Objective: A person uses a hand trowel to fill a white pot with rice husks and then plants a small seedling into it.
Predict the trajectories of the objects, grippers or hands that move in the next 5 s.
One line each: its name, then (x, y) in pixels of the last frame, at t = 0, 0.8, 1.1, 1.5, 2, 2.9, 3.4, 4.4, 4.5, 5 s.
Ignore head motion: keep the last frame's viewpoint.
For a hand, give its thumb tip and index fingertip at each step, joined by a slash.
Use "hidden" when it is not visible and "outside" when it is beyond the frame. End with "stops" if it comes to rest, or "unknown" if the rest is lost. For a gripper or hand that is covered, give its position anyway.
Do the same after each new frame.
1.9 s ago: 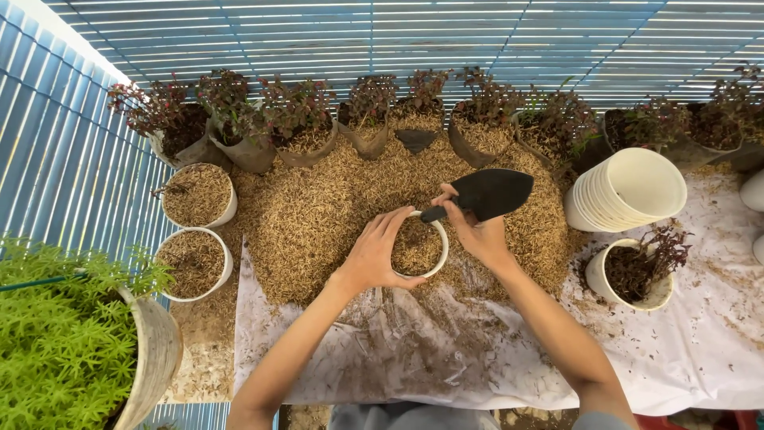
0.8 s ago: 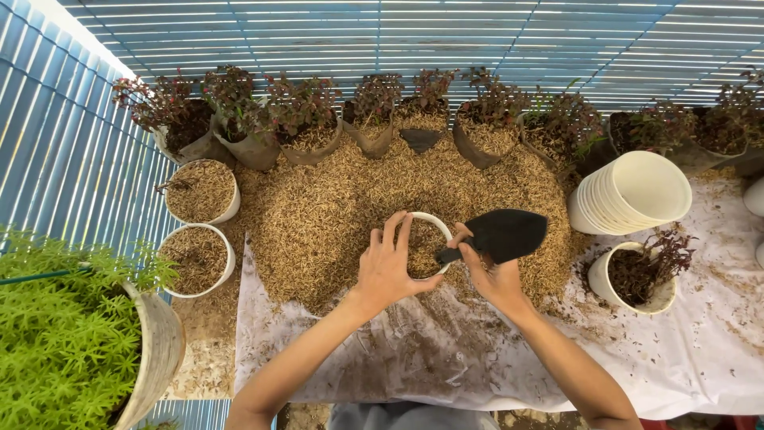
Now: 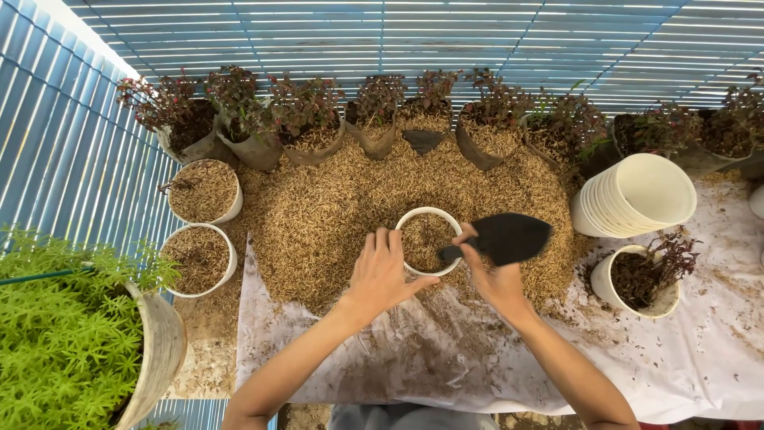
black hand trowel: (498, 240) (474, 198) (470, 194) (485, 209) (498, 242) (492, 215) (488, 215) (494, 189) (483, 189) (491, 199)
left hand: (439, 279)/(396, 232) (443, 277)/(422, 212) (442, 279)/(421, 215) (443, 278)/(422, 215) (452, 282)/(412, 220) (450, 292)/(418, 240) (441, 289)/(418, 238) (433, 278)/(422, 246) (433, 278)/(425, 245) (429, 273)/(423, 240)
right hand: (463, 243)/(460, 219) (451, 211)/(447, 188) (441, 205)/(439, 180) (459, 219)/(454, 192) (467, 243)/(464, 218) (458, 223)/(457, 196) (465, 222)/(457, 205) (460, 202)/(457, 180) (453, 202)/(450, 181) (463, 210)/(459, 188)

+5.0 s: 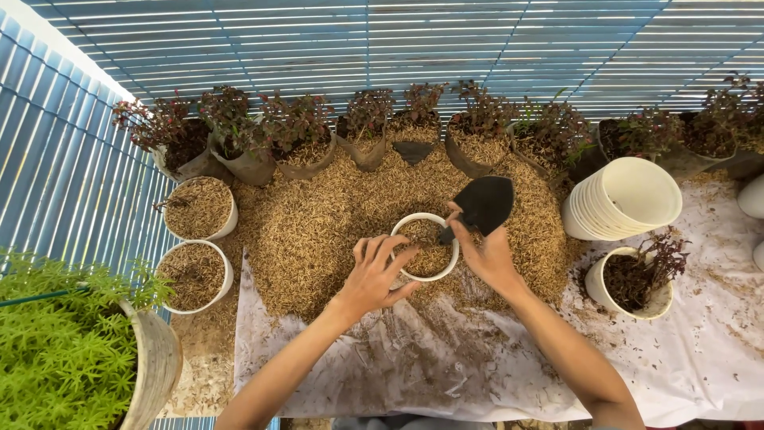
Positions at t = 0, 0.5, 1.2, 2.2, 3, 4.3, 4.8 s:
black hand trowel: (480, 208) (510, 210) (448, 238) (462, 236) (436, 252) (434, 243) (457, 216)
white pot filled with rice husks: (424, 247) (426, 248) (411, 270) (383, 245) (388, 252) (415, 285) (419, 271)
left hand: (422, 283)/(416, 250) (432, 293)/(419, 212) (411, 312)/(413, 233) (390, 287)/(373, 211) (392, 295)/(384, 217) (411, 327)/(423, 251) (421, 314)/(418, 238)
right hand: (453, 220)/(449, 198) (481, 225)/(473, 219) (465, 255)/(453, 241) (483, 250)/(483, 278) (446, 261)/(454, 286) (439, 250)/(455, 253) (471, 229)/(483, 244)

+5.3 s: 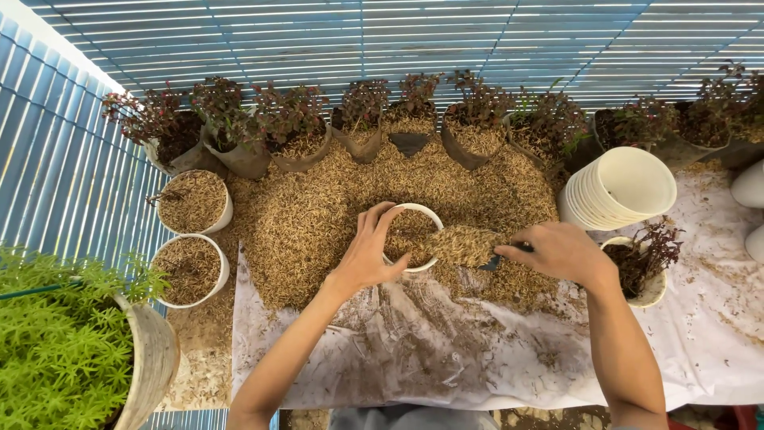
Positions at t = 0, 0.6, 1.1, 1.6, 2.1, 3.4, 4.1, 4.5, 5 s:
black hand trowel: (477, 248) (466, 245) (467, 245) (463, 225) (474, 209) (476, 210) (477, 263) (450, 238) (447, 230)
white pot filled with rice husks: (411, 238) (410, 238) (412, 238) (412, 237) (412, 238) (413, 237) (411, 249) (410, 249) (412, 258)
left hand: (410, 257)/(404, 208) (420, 264)/(392, 235) (411, 261)/(390, 245) (424, 263)/(400, 219) (432, 260)/(401, 210) (433, 277)/(406, 201) (411, 292)/(408, 209) (431, 285)/(400, 210) (415, 303)/(411, 219)
right hand: (500, 255)/(514, 252) (496, 249)/(516, 249) (495, 246)/(520, 248) (492, 231)/(517, 229) (497, 220)/(518, 209) (496, 228)/(511, 223) (500, 269)/(510, 285) (453, 252)/(467, 258) (453, 241)/(465, 248)

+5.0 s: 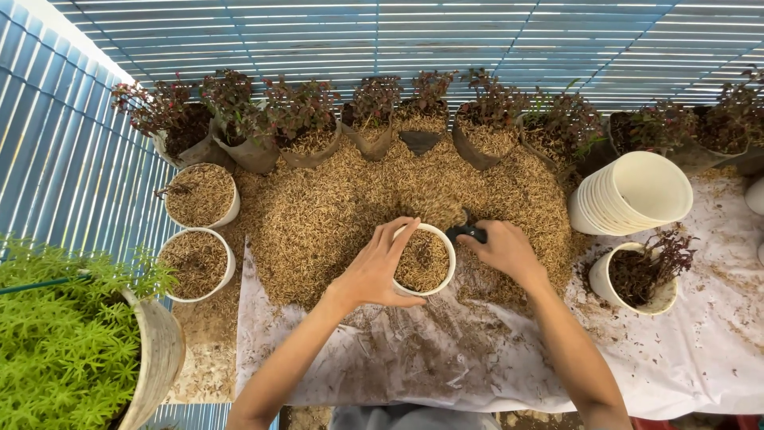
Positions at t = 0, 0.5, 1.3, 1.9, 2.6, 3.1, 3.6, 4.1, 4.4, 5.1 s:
black hand trowel: (456, 231) (480, 226) (486, 254) (471, 233) (492, 259) (485, 234) (468, 229) (504, 220) (505, 225) (492, 198)
left hand: (423, 305)/(422, 220) (424, 299)/(426, 221) (434, 271)/(428, 238) (432, 263)/(428, 246) (440, 267)/(432, 231) (446, 282)/(423, 226) (455, 290)/(414, 221) (449, 276)/(428, 224) (445, 272)/(428, 228) (446, 294)/(424, 215)
right hand: (462, 242)/(474, 249) (501, 244)/(520, 260) (518, 270)/(537, 273) (501, 245)/(523, 253) (522, 274)/(549, 284) (517, 255)/(530, 238) (494, 253)/(492, 240) (473, 238)/(466, 222) (474, 237)/(466, 221) (463, 211)/(456, 200)

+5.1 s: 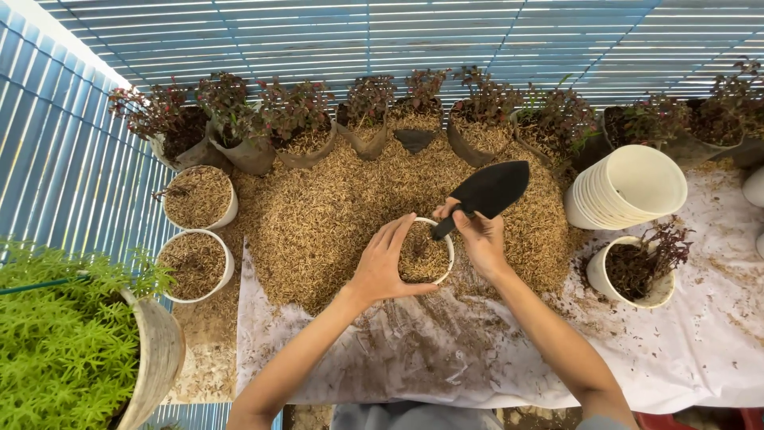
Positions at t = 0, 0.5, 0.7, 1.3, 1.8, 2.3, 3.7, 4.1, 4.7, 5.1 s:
black hand trowel: (483, 195) (461, 191) (452, 194) (435, 209) (430, 251) (434, 285) (489, 277) (498, 262) (489, 234) (501, 226)
left hand: (441, 290)/(417, 213) (428, 295)/(411, 211) (427, 296)/(408, 213) (430, 294)/(406, 211) (427, 290)/(414, 216) (422, 285)/(413, 217) (430, 290)/(416, 217) (431, 286)/(423, 220) (428, 272)/(428, 229) (420, 278)/(422, 227)
right hand: (455, 208)/(448, 197) (426, 203)/(420, 199) (416, 208)/(411, 203) (402, 220)/(402, 213) (400, 252)/(400, 243) (407, 275)/(408, 265) (448, 279)/(446, 268) (455, 266)/(452, 257) (447, 241)/(443, 234) (462, 236)/(458, 227)

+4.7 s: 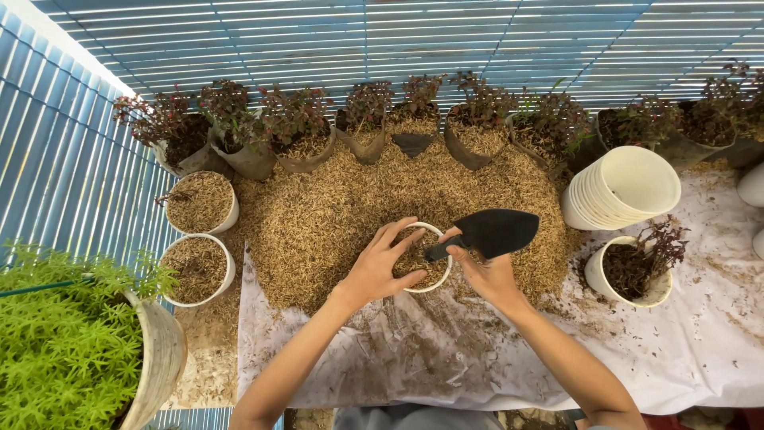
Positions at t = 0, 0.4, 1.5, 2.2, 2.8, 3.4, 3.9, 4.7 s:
black hand trowel: (487, 234) (498, 226) (476, 208) (464, 196) (445, 217) (461, 228) (447, 274) (439, 209)
white pot filled with rice husks: (419, 257) (418, 257) (419, 256) (418, 257) (417, 261) (412, 278) (392, 264) (420, 268)
left hand: (427, 272)/(427, 230) (419, 279)/(421, 228) (406, 252)/(418, 227) (412, 274)/(409, 220) (423, 300)/(413, 223) (410, 322)/(417, 240) (388, 311)/(392, 224) (416, 313)/(426, 234)
right hand: (445, 241)/(442, 234) (460, 236)/(456, 227) (443, 221)/(440, 206) (437, 212)/(433, 198) (470, 240)/(462, 227) (487, 245)/(487, 246) (463, 276)/(474, 294) (456, 224)/(469, 230)

